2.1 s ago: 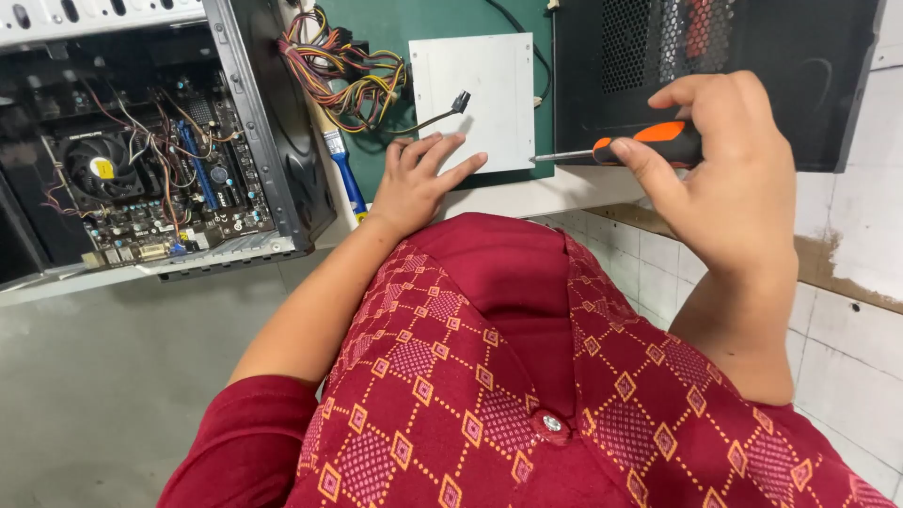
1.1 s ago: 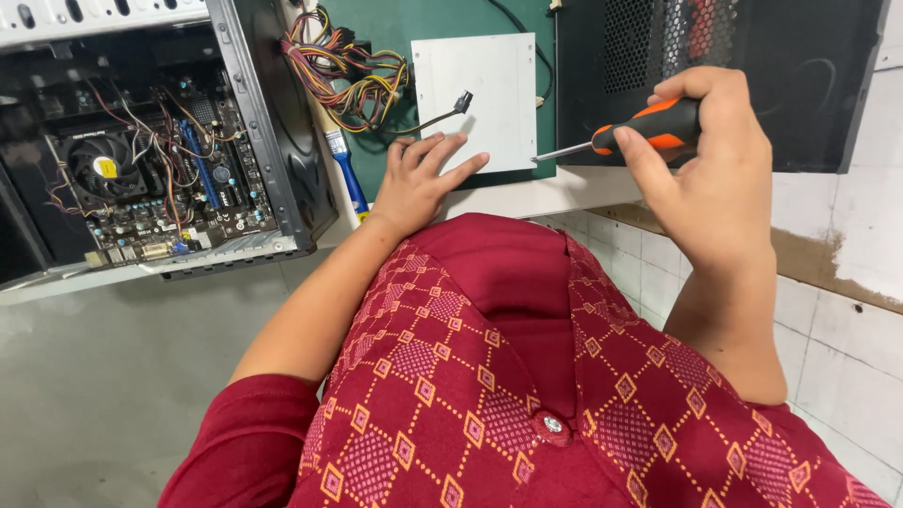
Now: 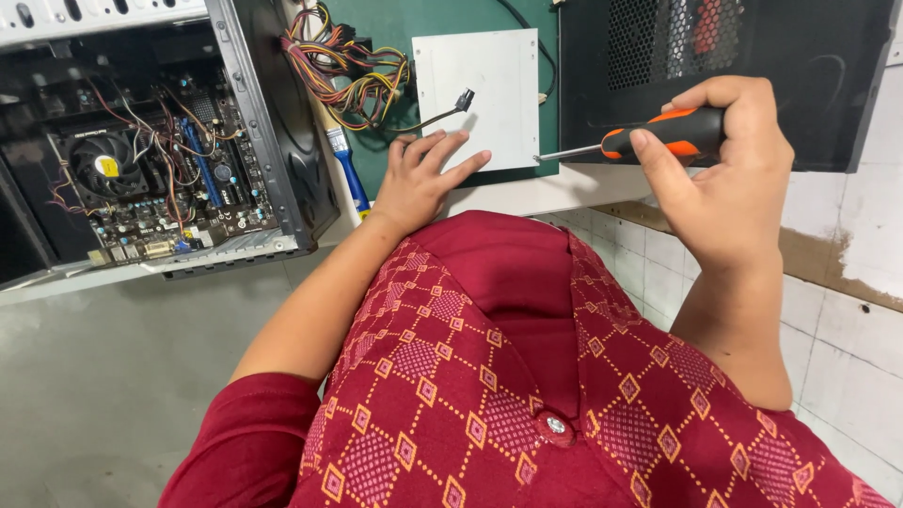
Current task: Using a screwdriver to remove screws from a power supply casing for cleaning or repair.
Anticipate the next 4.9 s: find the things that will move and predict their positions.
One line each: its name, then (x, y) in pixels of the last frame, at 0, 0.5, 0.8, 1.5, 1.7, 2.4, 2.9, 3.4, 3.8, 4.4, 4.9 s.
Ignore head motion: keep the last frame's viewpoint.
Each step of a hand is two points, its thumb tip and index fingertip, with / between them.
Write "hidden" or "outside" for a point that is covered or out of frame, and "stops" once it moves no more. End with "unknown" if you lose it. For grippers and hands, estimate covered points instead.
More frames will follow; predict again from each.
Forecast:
black and orange screwdriver: (638, 141) (638, 139) (639, 140) (640, 140) (633, 160) (634, 153) (614, 162) (605, 126) (616, 128) (617, 130) (561, 68)
left hand: (438, 164)/(485, 154) (435, 167)/(484, 155) (436, 164)/(485, 154) (436, 166)/(485, 155) (437, 165)/(485, 154) (438, 164)/(485, 154) (540, 182)/(565, 143) (558, 154)/(563, 157) (570, 158)/(570, 156) (569, 157)/(567, 153) (554, 134)/(547, 131)
right hand: (640, 129)/(682, 110) (644, 126)/(686, 110) (646, 129)/(684, 110) (642, 133)/(702, 104) (646, 175)/(650, 174) (645, 167)/(664, 122) (598, 180)/(641, 127) (603, 145)/(608, 124) (608, 131)/(637, 100) (616, 135)/(653, 103) (652, 68)/(642, 64)

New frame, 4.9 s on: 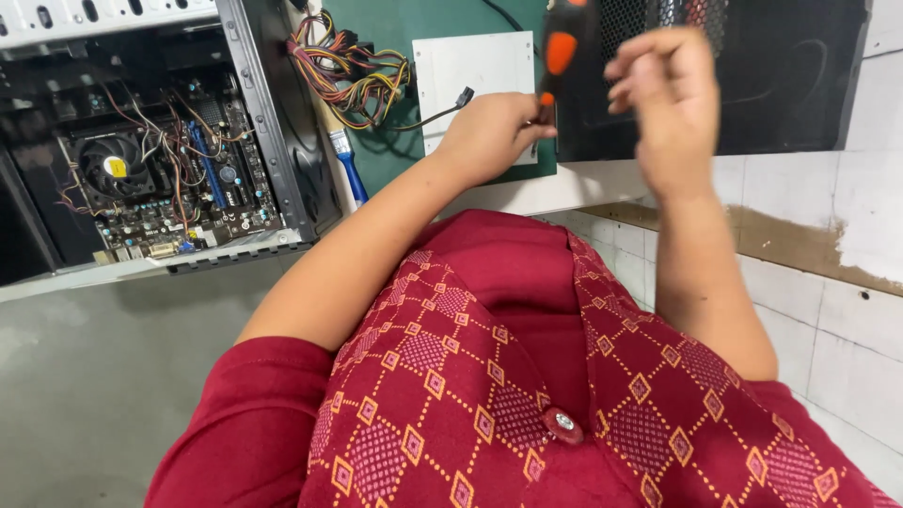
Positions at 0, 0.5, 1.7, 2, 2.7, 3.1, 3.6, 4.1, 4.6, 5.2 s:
black and orange screwdriver: (556, 68) (489, 59) (524, 79) (596, 83) (607, 86) (614, 101) (625, 109) (623, 110) (612, 134) (614, 137)
left hand: (551, 131)/(544, 129) (536, 110)/(533, 121) (544, 124)/(530, 132) (561, 138)/(548, 139) (561, 138)/(551, 140) (564, 142)/(546, 142) (569, 147)/(558, 143) (570, 146)/(556, 145) (565, 156)/(549, 149) (588, 153)/(566, 149)
right hand: (642, 58)/(633, 55) (530, 156)/(545, 157) (560, 147)/(557, 124) (569, 110)/(602, 41) (591, 90)/(618, 55) (596, 106)/(621, 74) (611, 112)/(670, 56) (610, 110)/(665, 62) (601, 142)/(635, 98) (604, 130)/(645, 97)

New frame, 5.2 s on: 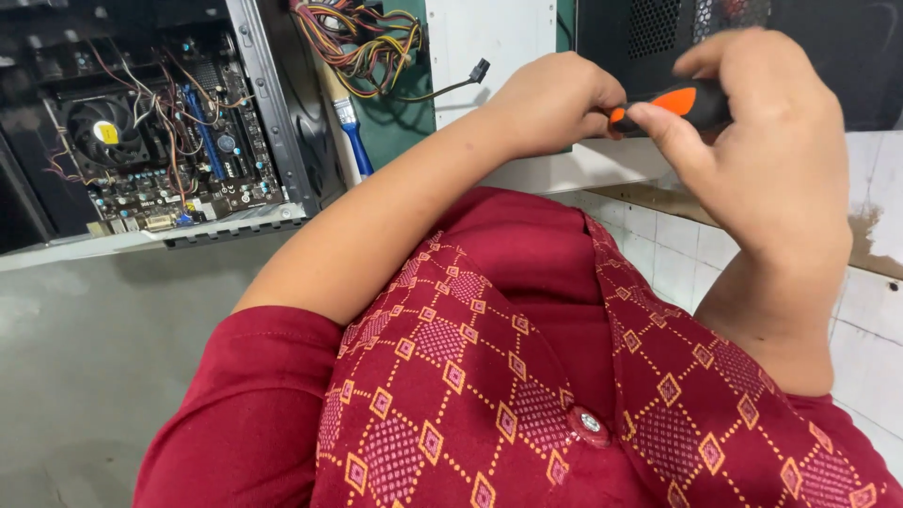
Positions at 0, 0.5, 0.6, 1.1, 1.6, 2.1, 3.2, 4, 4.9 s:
black and orange screwdriver: (646, 114) (643, 120) (640, 115) (656, 108) (658, 106) (677, 104) (768, 63) (537, 123) (543, 120)
left hand: (613, 132)/(590, 127) (613, 140)/(591, 123) (610, 136)/(608, 138) (607, 129)/(604, 131) (612, 127)/(603, 121) (627, 116)/(623, 112) (475, 17)/(496, 28) (395, 126)/(419, 124) (401, 151)/(422, 143)
right hand: (640, 107)/(689, 70) (656, 130)/(654, 109) (704, 142)/(661, 149) (670, 95)/(697, 60) (662, 91)/(693, 62) (694, 78)/(741, 56) (848, 47)/(900, 48) (535, 109)/(553, 94) (549, 97)/(571, 82)

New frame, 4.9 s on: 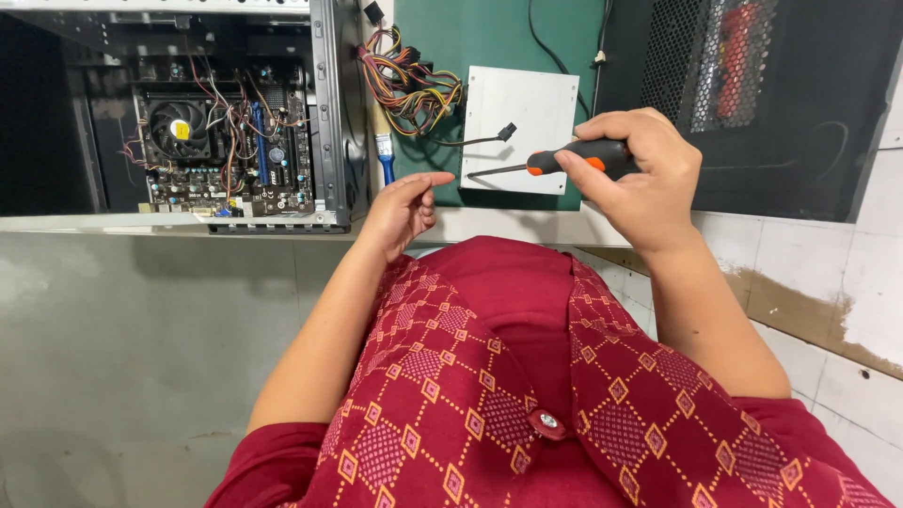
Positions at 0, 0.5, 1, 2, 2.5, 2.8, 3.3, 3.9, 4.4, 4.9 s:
black and orange screwdriver: (556, 162) (557, 162) (555, 159) (476, 146) (474, 154) (468, 131) (481, 149) (476, 166) (492, 146) (494, 146)
left hand: (428, 179)/(448, 176) (430, 172)/(444, 191) (430, 174)/(444, 193) (433, 185)/(448, 163) (472, 177)/(459, 176) (471, 151)/(464, 153) (488, 163)/(486, 154) (490, 179)/(487, 178) (503, 167)/(497, 154) (516, 158)/(476, 153)
right hand: (563, 145)/(583, 135) (566, 143)/(587, 134) (566, 145)/(584, 135) (461, 143)/(473, 118) (459, 174)/(456, 146) (462, 144)/(472, 125) (498, 129)/(495, 124) (479, 172)/(487, 150) (487, 144)/(503, 128) (473, 170)/(507, 113)

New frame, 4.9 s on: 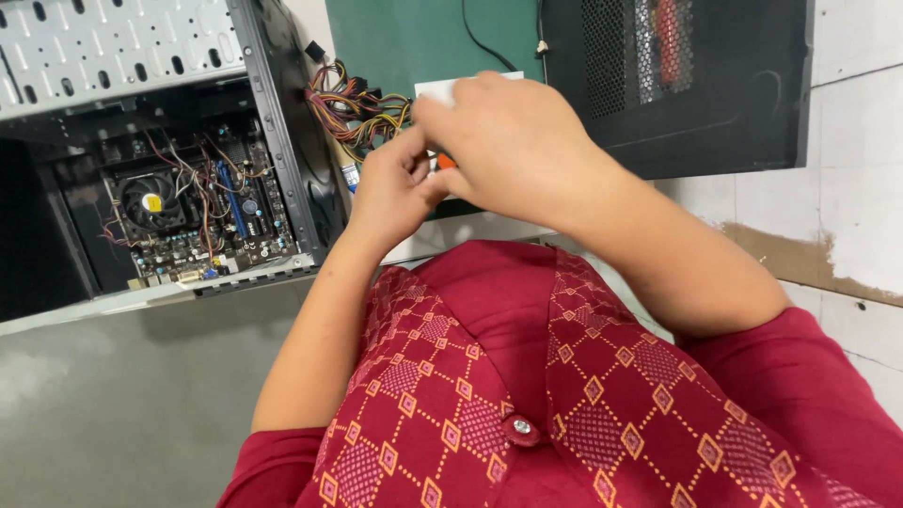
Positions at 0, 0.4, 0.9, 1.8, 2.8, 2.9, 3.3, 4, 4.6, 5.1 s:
black and orange screwdriver: (443, 161) (430, 169) (415, 178) (445, 193) (451, 185) (455, 184) (455, 166) (455, 181) (462, 155) (452, 169)
left hand: (466, 168)/(429, 171) (444, 177)/(425, 179) (444, 200)/(433, 197) (448, 203)/(412, 196) (459, 198)/(452, 195) (461, 198)/(462, 194) (460, 187)/(438, 171) (457, 196)/(459, 186) (458, 187)/(451, 165) (461, 185)/(429, 189)
right hand: (428, 189)/(447, 128) (457, 168)/(448, 183) (465, 194)/(465, 206) (444, 197)/(428, 189) (459, 206)/(437, 180) (480, 187)/(414, 179) (438, 201)/(465, 143) (484, 187)/(461, 187) (445, 170)/(461, 144) (479, 172)/(446, 174)

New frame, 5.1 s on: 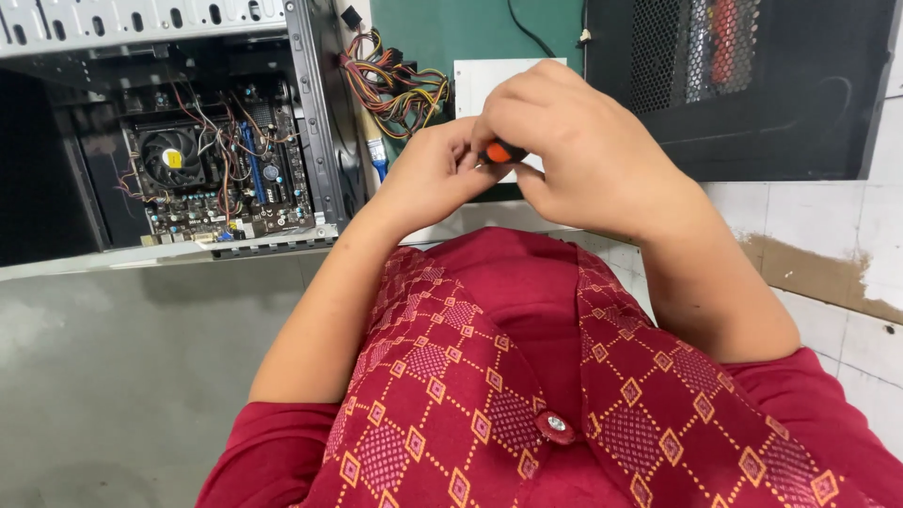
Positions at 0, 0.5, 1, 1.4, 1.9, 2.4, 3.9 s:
black and orange screwdriver: (499, 151) (500, 148) (501, 145) (509, 136) (499, 131) (497, 138) (635, 105)
left hand: (504, 169)/(471, 170) (496, 166)/(483, 172) (492, 168)/(483, 140) (499, 161)/(489, 136) (500, 166)/(482, 136) (492, 164)/(497, 144) (480, 176)/(468, 178)
right hand: (531, 156)/(497, 154) (541, 162)/(515, 164) (481, 166)/(490, 118) (485, 161)/(502, 114) (499, 157)/(502, 117) (498, 162)/(483, 121) (634, 115)/(657, 72)

